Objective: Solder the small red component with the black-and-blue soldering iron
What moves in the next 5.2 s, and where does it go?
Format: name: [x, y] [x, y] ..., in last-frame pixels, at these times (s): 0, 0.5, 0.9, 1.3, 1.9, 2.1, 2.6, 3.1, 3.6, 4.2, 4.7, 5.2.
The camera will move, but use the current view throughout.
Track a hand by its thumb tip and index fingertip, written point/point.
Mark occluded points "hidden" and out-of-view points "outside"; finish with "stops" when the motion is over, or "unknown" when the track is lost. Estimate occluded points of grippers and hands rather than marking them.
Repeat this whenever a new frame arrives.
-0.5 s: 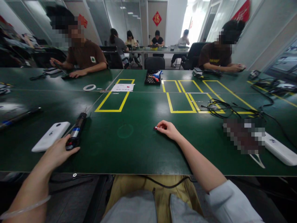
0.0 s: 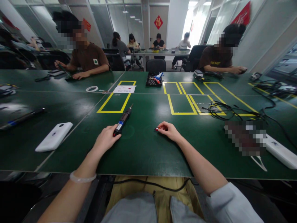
black-and-blue corded soldering iron: [121, 123] [149, 116] [154, 117] [154, 117] [154, 117] [153, 117] [144, 117] [99, 116] [85, 120] stops
left hand: [119, 134]/[118, 126] [151, 126]/[150, 119] [158, 133]/[157, 121] [159, 133]/[157, 121] [159, 133]/[157, 120] [161, 130]/[157, 120] [145, 129]/[146, 120] [99, 127]/[98, 120] [87, 131]/[81, 126] [153, 123]/[155, 118] [155, 126]/[157, 127] [156, 131]/[156, 130]

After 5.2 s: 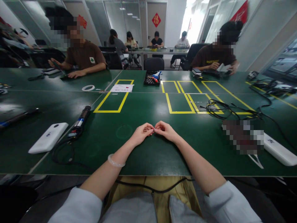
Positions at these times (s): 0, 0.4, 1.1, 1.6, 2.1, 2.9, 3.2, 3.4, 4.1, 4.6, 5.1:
black-and-blue corded soldering iron: [80, 122] [80, 122] [80, 122] [80, 120] [87, 121] [152, 119] [152, 119] [153, 118] [115, 120] [84, 120] [84, 120]
left hand: [154, 131]/[153, 129] [154, 131]/[153, 129] [141, 125]/[142, 119] [85, 133]/[79, 124] [92, 134]/[87, 123] [155, 137]/[154, 121] [157, 135]/[153, 120] [158, 131]/[154, 119] [116, 132]/[112, 122] [87, 130]/[80, 124] [95, 123]/[91, 122]

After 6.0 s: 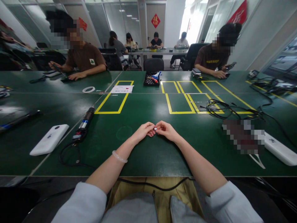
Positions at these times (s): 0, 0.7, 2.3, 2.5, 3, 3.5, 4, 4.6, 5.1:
black-and-blue corded soldering iron: [84, 123] [84, 123] [89, 123] [100, 122] [141, 120] [149, 120] [150, 119] [130, 122] [89, 123]
left hand: [155, 126]/[155, 128] [156, 131]/[154, 128] [95, 138]/[90, 128] [107, 136]/[101, 126] [146, 137]/[143, 123] [153, 139]/[151, 124] [157, 130]/[151, 119] [131, 135]/[128, 124] [90, 134]/[85, 126]

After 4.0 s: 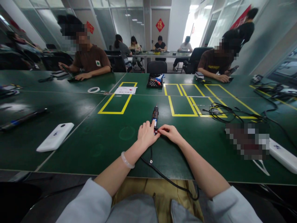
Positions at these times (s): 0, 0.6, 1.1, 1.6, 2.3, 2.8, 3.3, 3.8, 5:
black-and-blue corded soldering iron: [155, 121] [135, 122] [96, 123] [87, 122] [86, 124] [86, 124] [86, 124] [86, 124] [94, 124]
left hand: [160, 132]/[155, 121] [135, 136]/[132, 124] [95, 133]/[91, 125] [86, 135]/[82, 133] [144, 127]/[147, 124] [156, 129]/[158, 123] [158, 131]/[156, 130] [157, 134]/[156, 131] [96, 138]/[92, 130]

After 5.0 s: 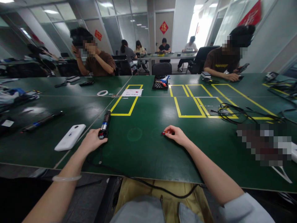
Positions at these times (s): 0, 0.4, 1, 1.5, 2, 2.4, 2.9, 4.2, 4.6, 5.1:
black-and-blue corded soldering iron: [105, 125] [143, 122] [163, 122] [162, 121] [129, 125] [101, 124] stops
left hand: [107, 138]/[103, 130] [145, 136]/[142, 127] [164, 137]/[161, 124] [165, 133]/[160, 122] [129, 136]/[124, 127] [103, 133]/[96, 127] [98, 133]/[94, 134] [166, 132]/[165, 131] [166, 134]/[164, 131] [158, 135]/[158, 130]
right hand: [166, 135]/[165, 132] [166, 135]/[165, 134] [166, 133]/[165, 133] [168, 129]/[166, 131] [167, 131]/[166, 133] [167, 132]/[165, 133] [167, 132]/[165, 134] [166, 133]/[165, 130] stops

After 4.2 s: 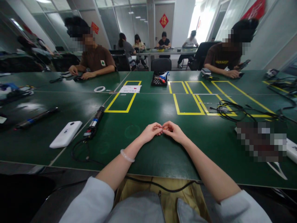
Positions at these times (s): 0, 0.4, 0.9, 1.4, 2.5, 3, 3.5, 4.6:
black-and-blue corded soldering iron: [95, 121] [95, 121] [95, 121] [94, 121] [143, 120] [159, 120] [159, 119] [97, 121]
left hand: [163, 130]/[162, 129] [163, 132]/[162, 129] [155, 132]/[155, 128] [97, 134]/[94, 123] [146, 135]/[143, 122] [161, 135]/[158, 121] [162, 131]/[157, 119] [99, 129]/[94, 122]

